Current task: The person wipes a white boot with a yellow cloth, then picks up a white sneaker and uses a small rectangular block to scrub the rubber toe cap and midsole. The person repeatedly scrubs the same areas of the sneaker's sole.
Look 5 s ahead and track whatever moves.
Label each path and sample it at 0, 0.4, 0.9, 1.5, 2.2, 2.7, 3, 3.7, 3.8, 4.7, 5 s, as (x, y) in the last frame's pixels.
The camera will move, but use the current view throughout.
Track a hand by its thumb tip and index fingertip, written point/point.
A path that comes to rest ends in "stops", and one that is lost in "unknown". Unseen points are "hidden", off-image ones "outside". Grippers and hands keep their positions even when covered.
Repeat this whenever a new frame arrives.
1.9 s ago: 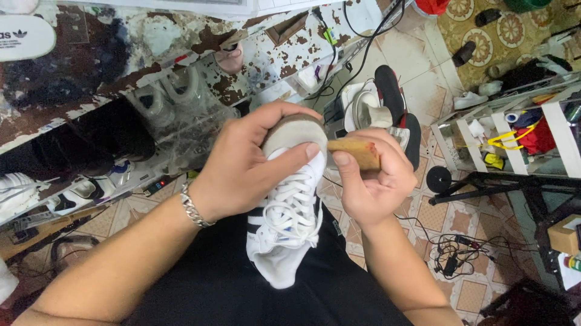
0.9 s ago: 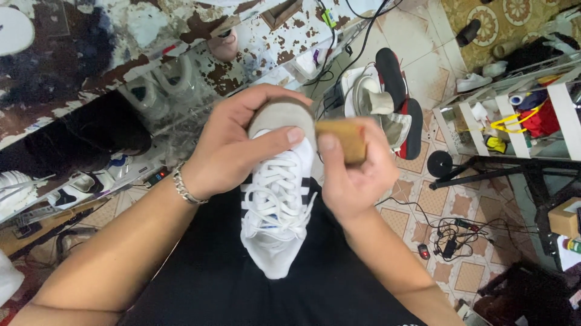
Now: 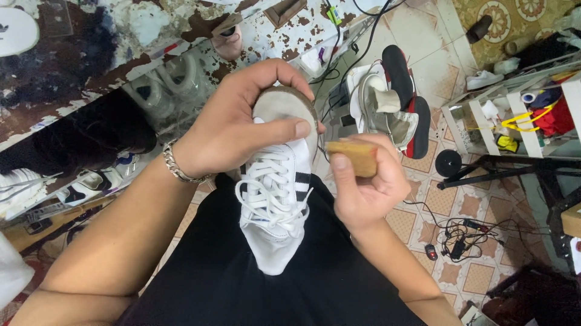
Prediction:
white sneaker with black stripes: (277, 181) (276, 185) (273, 191) (279, 194) (277, 187) (285, 182) (292, 178) (299, 186) (299, 188) (302, 189) (289, 175)
small tan rectangular block: (354, 158) (339, 158) (339, 162) (346, 150) (343, 157) (372, 134) (374, 122) (365, 102) (360, 101) (391, 114) (372, 144)
left hand: (312, 127)/(310, 100) (306, 130)/(302, 103) (301, 137)/(297, 111) (316, 139)/(314, 115) (312, 132)/(309, 109) (323, 130)/(321, 102) (330, 127)/(328, 98) (336, 138)/(336, 105) (339, 140)/(338, 110) (339, 140)/(337, 112) (314, 117)/(314, 94)
right hand: (338, 154)/(340, 144) (325, 152)/(326, 144) (325, 157)/(322, 153) (331, 143)/(329, 134) (328, 153)/(329, 146) (366, 131)/(377, 119) (339, 132)/(346, 123) (360, 126)/(351, 141) (359, 128)/(350, 140) (406, 113)/(387, 135) (364, 149)/(415, 112)

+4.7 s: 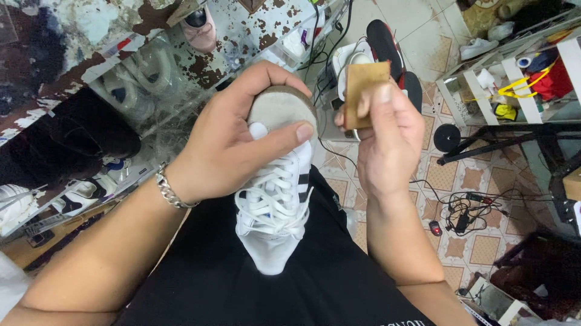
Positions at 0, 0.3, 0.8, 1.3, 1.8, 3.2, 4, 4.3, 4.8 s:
white sneaker with black stripes: (275, 181) (261, 167) (260, 172) (260, 177) (258, 176) (252, 180) (215, 160) (36, 104) outside
small tan rectangular block: (366, 92) (350, 126) (321, 149) (328, 130) (329, 124) (338, 147) (296, 146) (267, 147) (236, 169)
left hand: (308, 126)/(304, 96) (279, 105)/(279, 80) (282, 107)/(279, 85) (289, 116)/(292, 96) (293, 113)/(296, 89) (275, 110)/(279, 92) (188, 144)/(189, 92) outside/(3, 72) outside
right hand: (380, 89)/(365, 115) (341, 133)/(391, 88) (314, 143)/(319, 127) (319, 122)/(320, 107) (318, 118)/(321, 101) (331, 143)/(343, 121) (284, 157)/(290, 134) (257, 146)/(260, 133) (226, 170)/(228, 157)

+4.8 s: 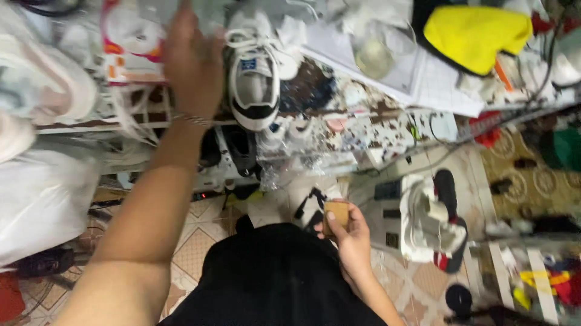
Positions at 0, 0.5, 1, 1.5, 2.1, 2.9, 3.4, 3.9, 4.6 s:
white sneaker with black stripes: hidden hidden hidden hidden hidden hidden outside outside (324, 304)
small tan rectangular block: (336, 217) (346, 238) (359, 258) (413, 304) (400, 325) (368, 295) (333, 296) (335, 298) (359, 265)
left hand: (219, 30)/(202, 14) (269, 193)/(291, 193) (349, 255)/(348, 248) (420, 310)/(418, 309) outside outside outside outside outside
right hand: (329, 213)/(333, 205) (341, 233)/(350, 228) (355, 255)/(351, 243) (409, 301)/(403, 294) (394, 324)/(383, 319) (363, 291)/(354, 282) (326, 294)/(324, 272) (322, 295)/(325, 278) (347, 269)/(326, 258)

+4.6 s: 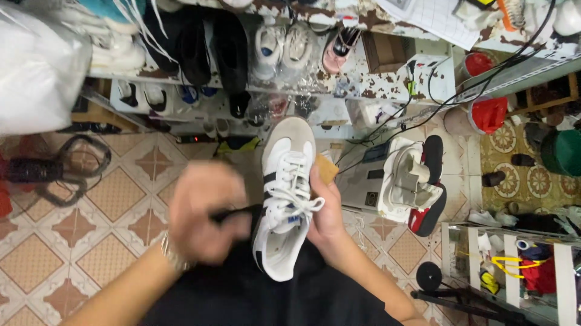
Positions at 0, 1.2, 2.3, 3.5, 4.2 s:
white sneaker with black stripes: (286, 199) (264, 170) (304, 198) (319, 210) (317, 212)
small tan rectangular block: (325, 169) (335, 172) (379, 190) (387, 209) (383, 211)
left hand: (247, 224)/(239, 198) (313, 148)/(324, 137) (351, 180)/(356, 170) (366, 191)/(370, 181) (365, 195)/(371, 186)
right hand: (312, 169)/(295, 161) (328, 156)/(341, 154) (373, 173)/(379, 170) (379, 194)/(386, 191) (380, 196)/(388, 194)

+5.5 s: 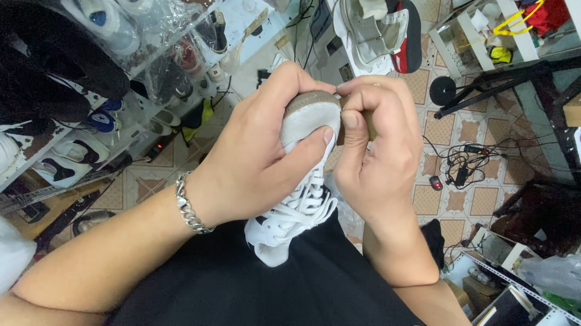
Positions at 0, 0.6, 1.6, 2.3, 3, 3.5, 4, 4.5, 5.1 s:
white sneaker with black stripes: (298, 181) (296, 186) (276, 168) (274, 164) (285, 180) (287, 185) (292, 186) (289, 179) (298, 185)
small tan rectangular block: (361, 122) hidden (365, 133) (364, 132) (387, 103) (370, 80) (356, 83) (379, 85) (392, 103)
left hand: (324, 128)/(325, 102) (332, 133)/(323, 116) (296, 114)/(308, 84) (312, 117)/(302, 77) (325, 122)/(307, 99) (329, 128)/(315, 106) (338, 138)/(322, 113) (332, 127)/(314, 106) (335, 131)/(316, 111)
right hand: (357, 109)/(349, 115) (359, 117)/(350, 121) (366, 115)/(365, 100) (350, 128)/(360, 105) (332, 105)/(337, 101) (349, 111)/(344, 111) (353, 108)/(346, 118) (378, 90)/(356, 88) (360, 115)/(354, 111)

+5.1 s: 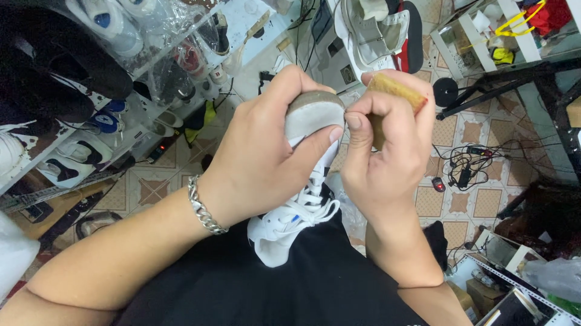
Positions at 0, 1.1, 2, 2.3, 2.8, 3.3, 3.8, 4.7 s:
white sneaker with black stripes: (300, 183) (302, 195) (293, 175) (301, 176) (303, 181) (283, 174) (290, 178) (298, 181)
small tan rectangular block: (393, 101) (365, 94) (399, 102) (399, 110) (384, 95) (367, 106) (399, 105) (352, 94)
left hand: (336, 130)/(317, 110) (336, 134)/(325, 114) (331, 119)/(307, 103) (342, 124)/(318, 106) (348, 132)/(321, 117) (316, 121)/(293, 107) (327, 126)/(304, 110) (337, 126)/(320, 113)
right hand: (361, 113)/(355, 111) (361, 115)/(355, 130) (407, 99)/(402, 102) (353, 115)/(360, 102) (367, 121)/(360, 119) (383, 107)/(373, 110) (356, 113)/(355, 103) (373, 112)/(355, 113)

